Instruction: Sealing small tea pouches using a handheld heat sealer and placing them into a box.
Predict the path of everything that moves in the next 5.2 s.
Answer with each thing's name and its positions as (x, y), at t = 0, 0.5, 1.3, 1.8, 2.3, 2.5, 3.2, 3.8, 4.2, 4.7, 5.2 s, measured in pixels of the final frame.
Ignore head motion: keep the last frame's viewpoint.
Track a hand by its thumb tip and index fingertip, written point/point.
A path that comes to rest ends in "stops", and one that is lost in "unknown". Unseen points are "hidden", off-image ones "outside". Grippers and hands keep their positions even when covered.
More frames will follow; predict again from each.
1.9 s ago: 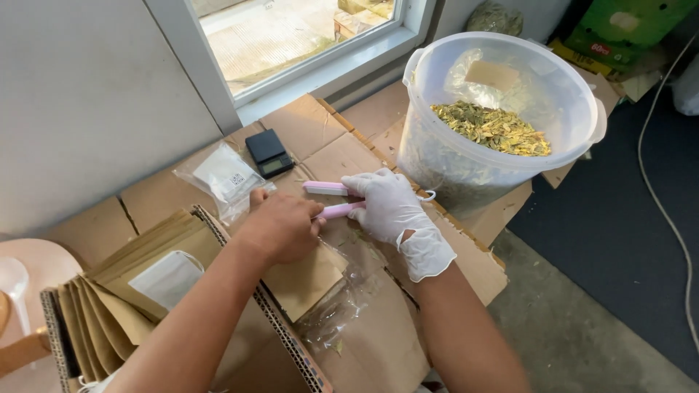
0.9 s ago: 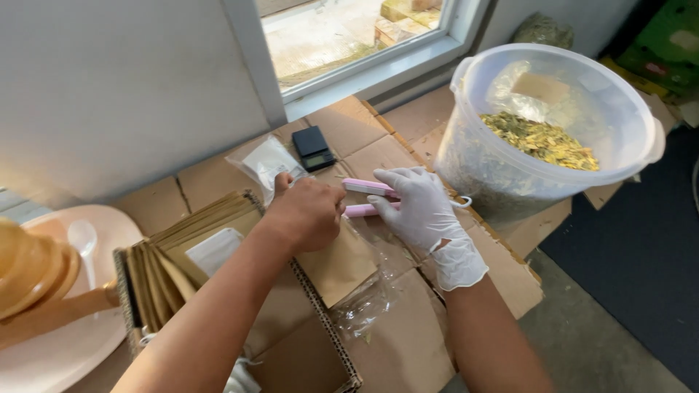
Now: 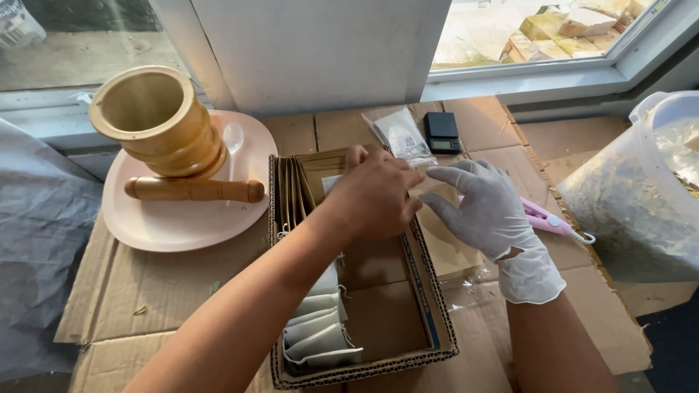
brown paper pouch: (442, 240) (442, 240) (442, 240) (442, 240) (457, 223) (464, 214) (414, 153) (332, 150) (314, 150) (343, 176) (338, 155)
left hand: (423, 199)/(420, 185) (433, 212)/(426, 202) (430, 205)/(422, 205) (433, 207)/(422, 210) (439, 195)/(437, 180) (436, 189)/(440, 177) (355, 181)/(355, 120) (349, 181)/(270, 82) (312, 140)/(283, 106) (347, 172)/(342, 141) (376, 187)/(318, 106)
right hand: (426, 199)/(426, 170) (443, 222)/(454, 198) (449, 201)/(454, 186) (447, 201)/(451, 189) (452, 188)/(462, 169) (466, 174)/(485, 147) (446, 167)/(467, 133) (370, 145)/(368, 102) (349, 183)/(357, 163) (365, 154)/(357, 144) (358, 137)/(375, 123)

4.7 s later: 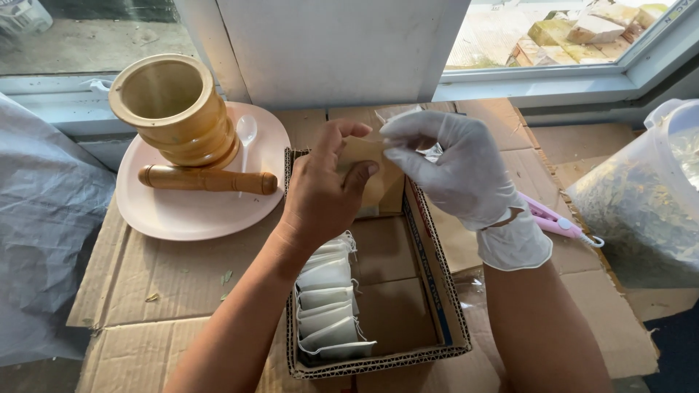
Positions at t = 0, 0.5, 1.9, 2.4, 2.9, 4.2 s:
brown paper pouch: (367, 169) (365, 147) (358, 163) (363, 163) (356, 153) (350, 153)
left hand: (369, 166)/(365, 135) (399, 182)/(345, 98) (347, 189)/(356, 149) (360, 188)/(364, 143) (360, 187)/(352, 109) (357, 186)/(338, 113)
right hand: (389, 149)/(382, 137) (384, 131)/(401, 118) (372, 153)/(372, 133) (372, 144)/(377, 115) (391, 146)/(379, 90) (373, 145)/(386, 94)

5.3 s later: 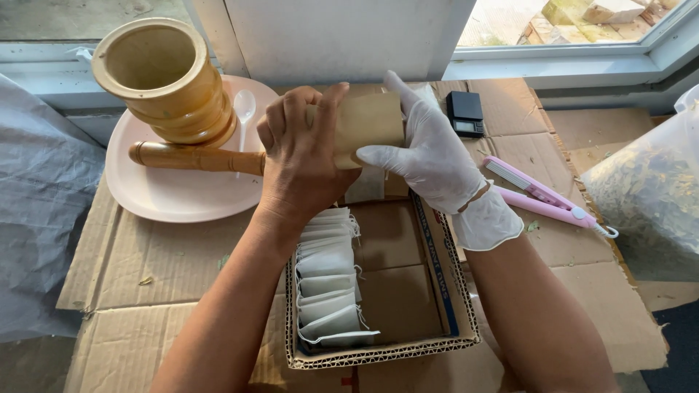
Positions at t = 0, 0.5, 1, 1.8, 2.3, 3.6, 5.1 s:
brown paper pouch: (358, 129) (356, 128) (364, 124) (358, 120) (365, 117) (372, 110) (356, 120)
left hand: (369, 156)/(343, 92) (367, 162)/(337, 93) (386, 169)/(345, 82) (373, 157)/(331, 80) (370, 165)/(330, 83) (376, 173)/(321, 68) (367, 161)/(338, 79)
right hand: (359, 152)/(381, 72) (368, 138)/(387, 62) (383, 118)/(398, 68) (381, 124)/(388, 83) (395, 119)/(411, 62) (393, 110)/(429, 39) (386, 130)/(413, 37)

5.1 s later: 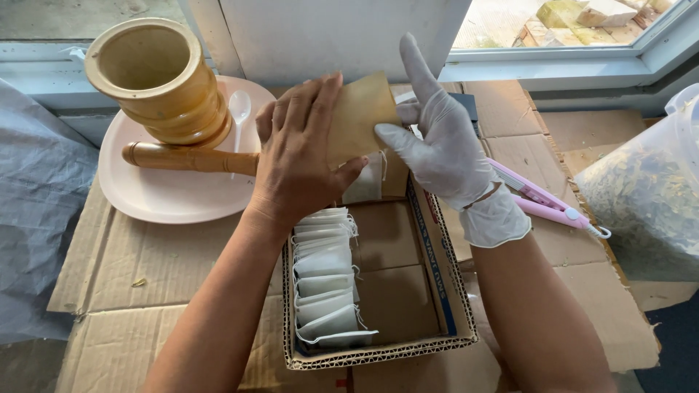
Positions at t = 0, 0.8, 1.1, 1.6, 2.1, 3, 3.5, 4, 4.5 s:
white tea bag: (366, 181) (366, 181) (366, 181) (366, 181) (371, 178) (385, 109) (394, 111) (410, 96) (397, 104)
left hand: (364, 161)/(335, 80) (386, 163)/(336, 77) (385, 165)/(344, 83) (376, 176)/(350, 90) (373, 170)/(342, 88) (378, 166)/(334, 81) (380, 167)/(330, 78) (378, 176)/(331, 80) (384, 175)/(327, 78)
right hand: (383, 130)/(410, 38) (393, 110)/(404, 41) (383, 143)/(381, 108) (377, 161)/(382, 115) (397, 151)/(384, 120) (414, 92)/(414, 93) (394, 119)/(414, 96) (430, 90)/(440, 75) (420, 97)/(431, 82)

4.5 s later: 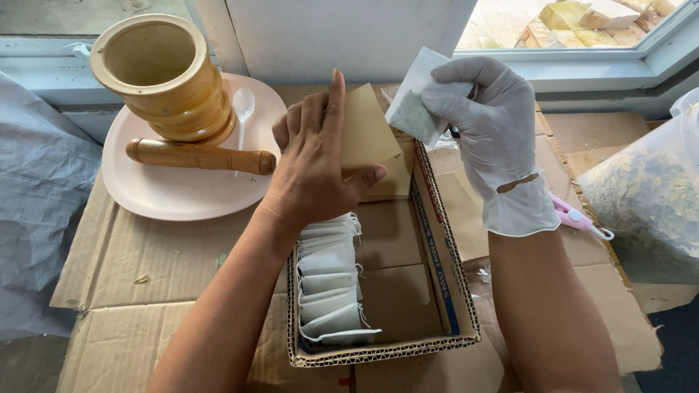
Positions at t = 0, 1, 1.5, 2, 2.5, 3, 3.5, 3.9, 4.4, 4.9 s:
brown paper pouch: (362, 130) (366, 131) (360, 129) (361, 132) (364, 135) (371, 146) (366, 140) (369, 144) (367, 140) (368, 138)
white tea bag: (426, 97) (398, 162) (404, 156) (406, 158) (404, 157) (418, 154) (409, 154) (403, 169) (421, 115) (422, 103)
left hand: (390, 174)/(334, 76) (398, 175)/(350, 80) (382, 161)/(390, 103) (372, 159)/(386, 119) (375, 170)/(380, 118) (397, 177)/(393, 115) (372, 182)/(386, 101) (370, 169)/(407, 130) (382, 177)/(390, 120) (378, 172)/(386, 112)
right hand: (428, 96)/(439, 81) (381, 131)/(422, 153) (380, 127)/(386, 146) (378, 133)/(382, 143) (388, 119)/(417, 155) (407, 147)/(403, 149) (399, 157)/(394, 150) (415, 144)/(400, 154) (419, 118)/(420, 114) (418, 113)/(428, 93)

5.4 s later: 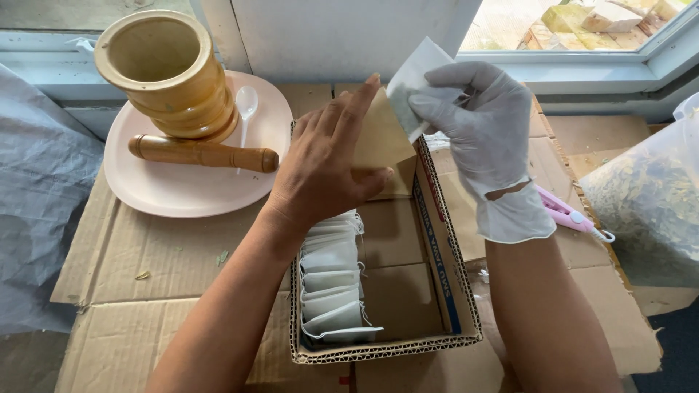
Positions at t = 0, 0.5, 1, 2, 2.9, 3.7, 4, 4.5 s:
brown paper pouch: (374, 135) (368, 125) (370, 126) (376, 119) (384, 108) (386, 109) (387, 114) (389, 109)
white tea bag: (421, 88) (419, 100) (410, 106) (425, 99) (447, 95) hidden hidden hidden
left hand: (385, 175)/(371, 82) (379, 164)/(362, 78) (375, 163)/(369, 81) (385, 159)/(360, 77) (370, 146)/(338, 61) (374, 147)/(347, 82) (376, 149)/(351, 83) (362, 148)/(356, 80)
right hand: (409, 99)/(427, 84) (408, 110)/(452, 28) (406, 122)/(427, 45) (410, 130)/(435, 38) (404, 131)/(446, 25) (395, 133)/(438, 32) (395, 140)/(429, 37) (393, 132)/(431, 42)

